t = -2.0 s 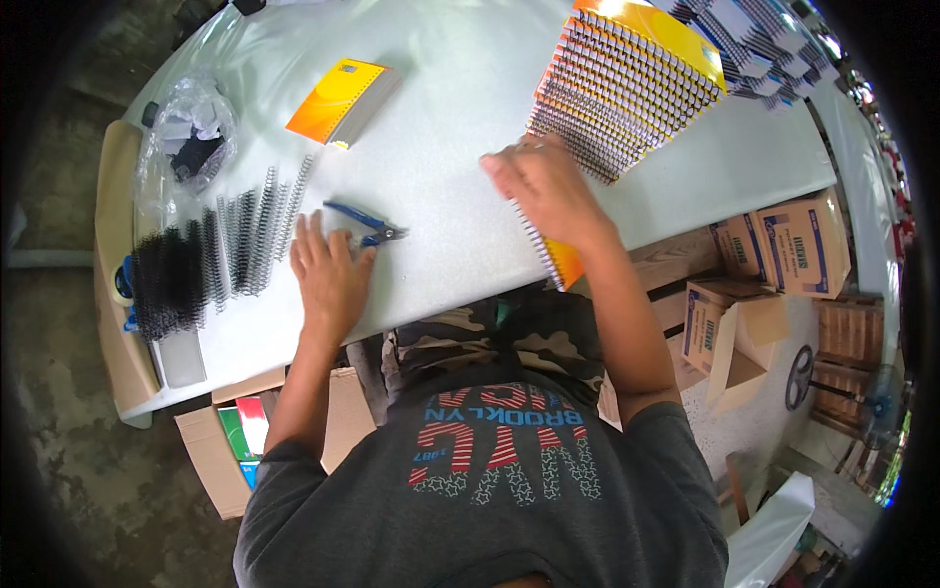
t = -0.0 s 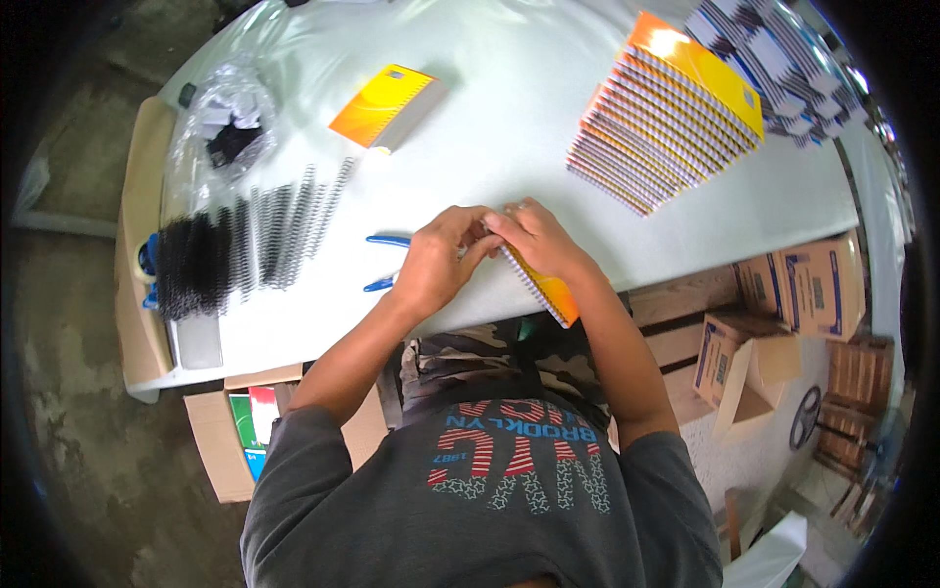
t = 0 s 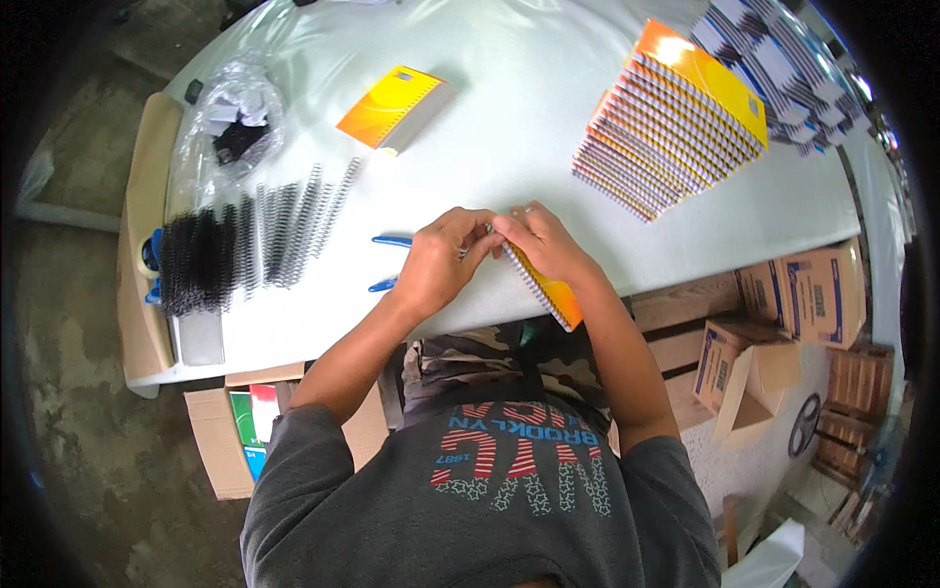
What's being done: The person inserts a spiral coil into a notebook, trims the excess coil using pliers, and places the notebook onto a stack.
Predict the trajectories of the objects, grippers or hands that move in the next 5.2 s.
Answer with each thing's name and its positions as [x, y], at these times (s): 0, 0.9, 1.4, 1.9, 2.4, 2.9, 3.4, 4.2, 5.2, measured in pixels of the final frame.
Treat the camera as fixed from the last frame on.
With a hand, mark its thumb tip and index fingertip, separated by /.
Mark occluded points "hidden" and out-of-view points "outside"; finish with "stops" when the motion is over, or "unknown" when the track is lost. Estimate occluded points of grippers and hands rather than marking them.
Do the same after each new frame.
yellow-orange notebook: [543, 282] [800, 147] [746, 90] [716, 73] [719, 82] stops
yellow-orange notebook: [389, 106] [389, 106] [389, 106] [389, 106] [402, 103] [530, 220] stops
black spiral coil: [338, 206] [338, 206] [338, 206] [338, 206] [338, 206] [338, 206] [359, 168] [455, 206] [440, 185]
left hand: [489, 240]/[486, 211] [682, 91]/[691, 44] [724, 103]/[731, 78] [634, 30]/[617, 31] [417, 144]/[410, 128] [478, 216]/[483, 187] [379, 199]/[370, 174] [449, 195]/[445, 227] [458, 199]/[455, 184]
right hand: [493, 221]/[503, 252] [834, 215]/[838, 188] [785, 140]/[772, 113] [749, 123]/[755, 112] [585, 236]/[616, 193] [546, 236]/[540, 215] [536, 236]/[526, 203] stops

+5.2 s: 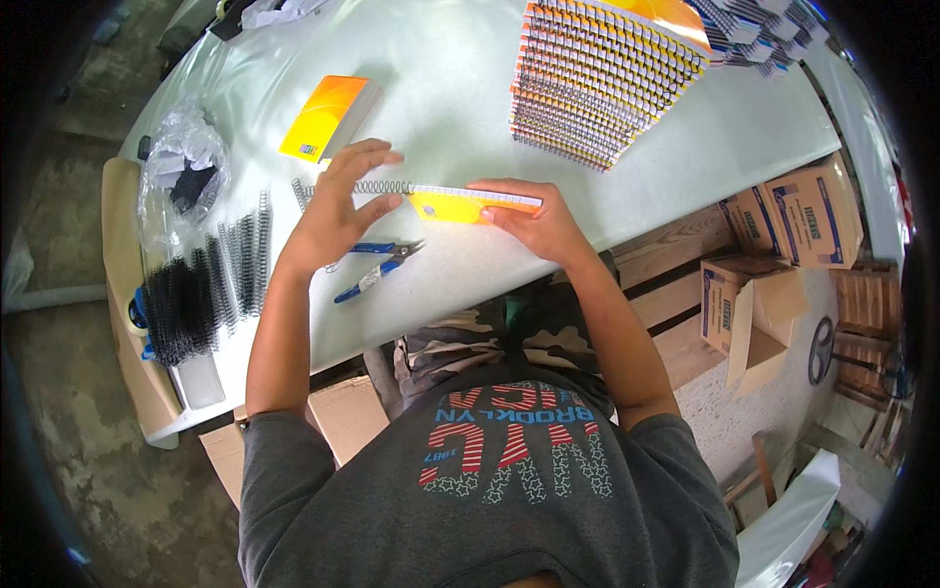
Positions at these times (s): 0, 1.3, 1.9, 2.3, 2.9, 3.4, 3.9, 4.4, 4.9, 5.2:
yellow-orange notebook: [472, 204] [464, 280] [455, 280] [457, 255] [479, 272] [468, 286] [476, 294] [517, 235] [504, 262] [508, 264]
blue-handled pliers: [382, 260] [382, 260] [382, 260] [382, 260] [382, 260] [382, 260] [382, 260] [382, 260] [417, 280] [439, 276]
black spiral coil: [360, 188] [386, 250] [433, 268] [450, 244] [472, 240] [476, 250] [480, 263] [498, 229] [480, 258] [484, 260]
left hand: [397, 193]/[391, 180] [476, 367]/[440, 295] [498, 374]/[474, 295] [509, 349]/[472, 266] [452, 247]/[460, 231] [439, 251]/[445, 240] [439, 278]/[427, 271] [432, 287]/[416, 256] [401, 271]/[440, 275] [422, 260]/[474, 273]
right hand: [484, 210]/[470, 187] [480, 295]/[452, 265] [468, 295]/[451, 257] [457, 287]/[449, 239] [479, 245]/[485, 225] [464, 261]/[466, 246] [477, 269]/[477, 250] [507, 159]/[516, 178] [431, 213]/[456, 235] [430, 214]/[449, 230]

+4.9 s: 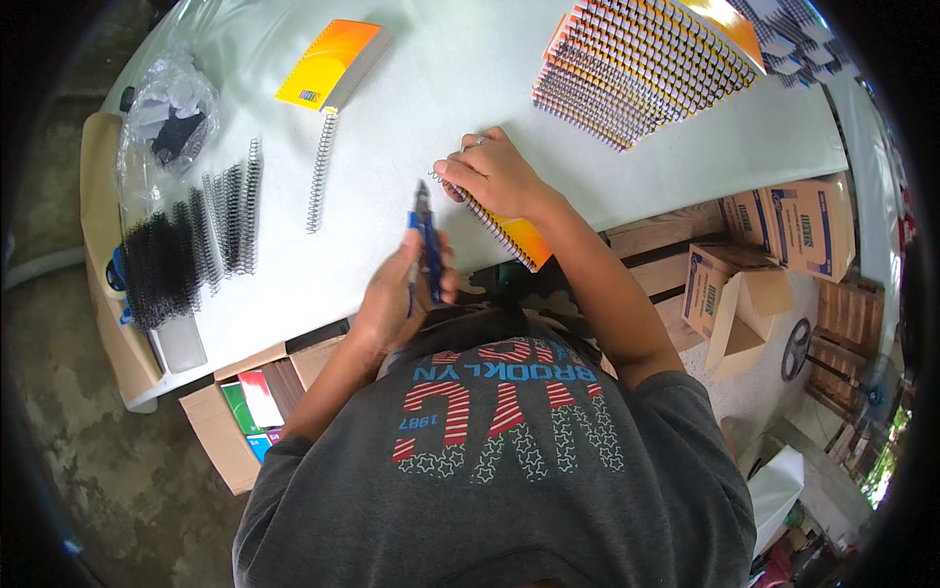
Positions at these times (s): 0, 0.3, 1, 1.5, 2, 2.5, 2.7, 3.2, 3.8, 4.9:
yellow-orange notebook: [510, 228] [514, 229] [514, 229] [507, 225] [518, 222] hidden outside outside [724, 14] [724, 14]
yellow-orange notebook: [327, 63] [327, 63] [327, 63] [327, 63] [327, 63] [327, 63] [327, 63] [327, 63] [500, 190] [495, 159]
blue-handled pliers: [425, 243] [451, 241] [441, 217] [389, 216] stops
black spiral coil: [486, 222] [490, 223] [491, 221] [490, 225] [497, 223] [791, 16] [712, 7] [701, 9] [710, 21] [710, 21]
black spiral coil: [320, 171] [320, 171] [320, 171] [320, 171] [320, 171] [320, 171] [320, 171] [320, 171] [320, 171] [417, 145]
left hand: [405, 231]/[444, 237] [429, 221]/[482, 239] [435, 229]/[424, 230] [449, 193]/[436, 154] [199, 103]/[172, 101] unknown
right hand: [440, 172]/[463, 195] [439, 172]/[455, 189] [441, 166]/[454, 186] [445, 162]/[460, 178] [457, 176]/[459, 175] [824, 91]/[830, 67] [755, 65]/[759, 40] [751, 75]/[766, 55] [561, 152]/[532, 136] [509, 169]/[498, 141]

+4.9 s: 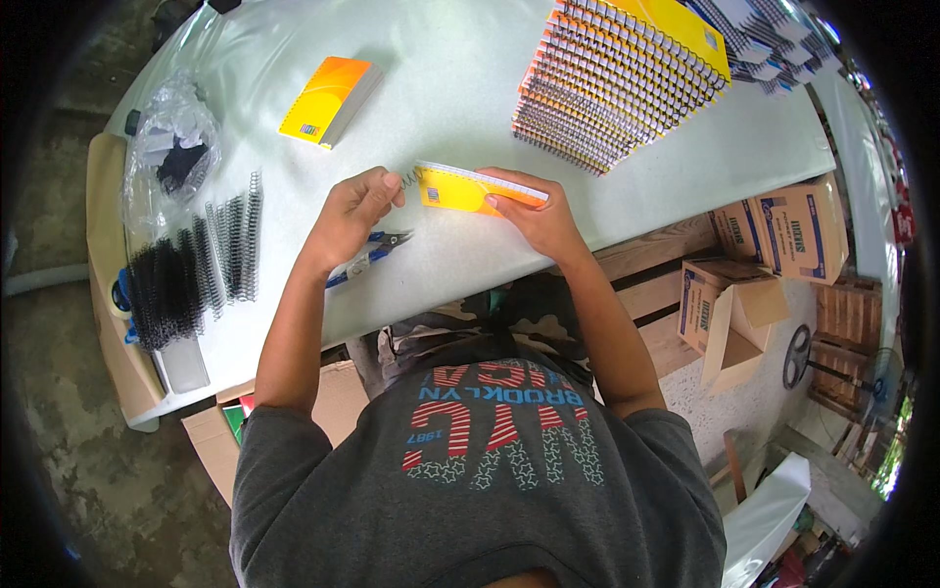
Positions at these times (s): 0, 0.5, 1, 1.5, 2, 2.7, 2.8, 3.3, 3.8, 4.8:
yellow-orange notebook: [479, 190] [475, 191] [473, 195] [472, 198] [471, 207] [447, 271] [463, 253] [433, 257] [433, 228] [464, 263]
black spiral coil: [401, 182] [378, 169] [395, 175] [332, 199] [361, 164] [413, 244] [384, 195] [393, 229] [429, 215] [472, 246]
left hand: [392, 175]/[394, 206] [400, 167]/[400, 155] [408, 178]/[418, 150] [413, 181]/[426, 154] [443, 197]/[431, 132] [453, 277]/[356, 167] [474, 314]/[423, 232] [464, 315]/[399, 236] [497, 337]/[476, 246] [430, 242]/[430, 236]
right hand: [490, 200]/[479, 173] [490, 202]/[478, 178] [488, 203]/[475, 178] [489, 206]/[472, 184] [489, 217]/[472, 194] [471, 282]/[446, 249] [475, 271]/[453, 234] [455, 273]/[436, 236] [458, 264]/[447, 219] [460, 254]/[464, 238]

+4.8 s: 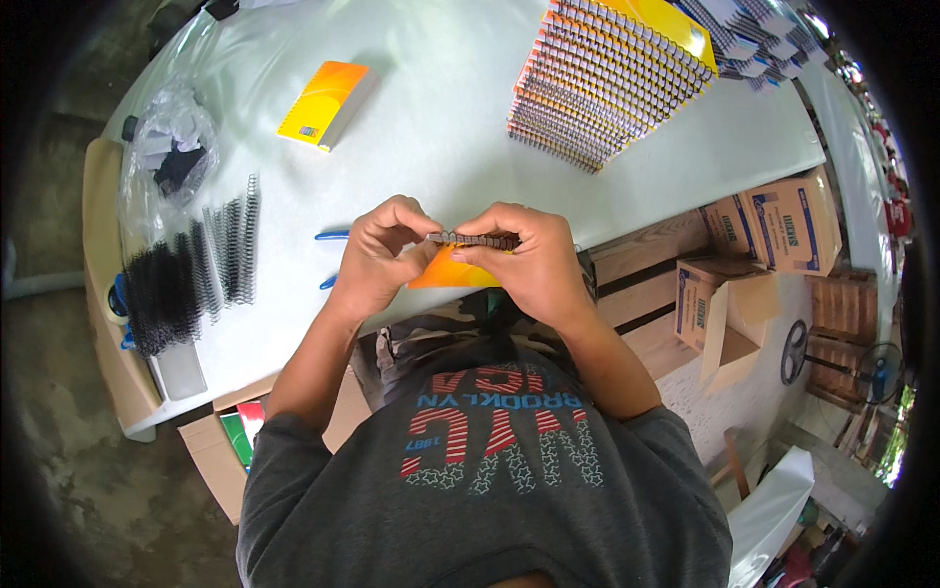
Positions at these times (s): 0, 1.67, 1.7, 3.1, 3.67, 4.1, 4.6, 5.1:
yellow-orange notebook: [463, 262] [489, 253] [490, 253] [493, 252] [502, 256] [576, 156] [666, 7] [644, 8]
blue-handled pliers: [335, 256] [399, 267] [418, 269] [338, 229] stops
black spiral coil: [473, 240] [466, 247] [466, 247] [473, 253] [486, 259] [574, 144] outside outside
left hand: [430, 239]/[430, 233] [373, 251]/[414, 261] [386, 253]/[433, 268] [427, 231]/[414, 185] [190, 170]/[161, 169] [511, 178]/[511, 135] [665, 25]/outside outside
right hand: [461, 250]/[464, 234] [416, 198]/[446, 212] [416, 199]/[445, 215] [421, 198]/[439, 217] [434, 221]/[451, 217] [620, 158]/[640, 133] [692, 64]/[716, 50] [705, 68]/[702, 45]

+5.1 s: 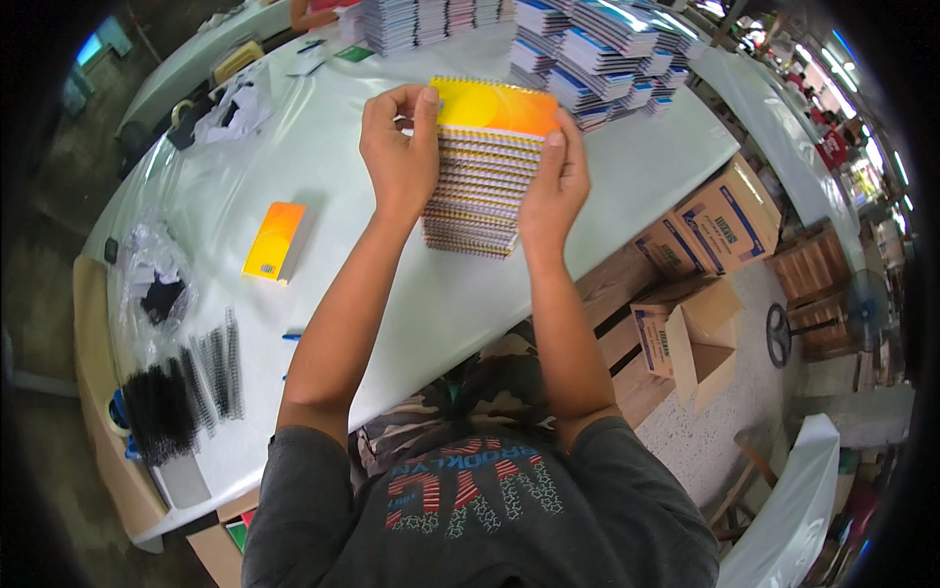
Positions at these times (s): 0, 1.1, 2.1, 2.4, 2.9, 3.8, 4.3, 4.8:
yellow-orange notebook: [273, 241] [400, 306] [403, 298] [402, 300] [397, 302] [383, 349] [397, 364] [399, 390]
black spiral coil: [235, 365] [235, 365] [333, 310] [334, 298] [307, 290] [329, 329] [330, 336] [320, 363]
left hand: [425, 95]/[415, 95] [365, 317]/[359, 289] [321, 306]/[329, 319] [334, 292]/[336, 301] [344, 290]/[347, 268] [379, 332]/[292, 282] [415, 412]/[362, 353] [430, 402]/[365, 337]
right hand: [556, 137]/[557, 113] [407, 314]/[396, 298] [412, 306]/[395, 288] [411, 306]/[394, 290] [407, 306]/[391, 292] [399, 348]/[380, 329] [413, 372]/[383, 347] [403, 392]/[378, 364]

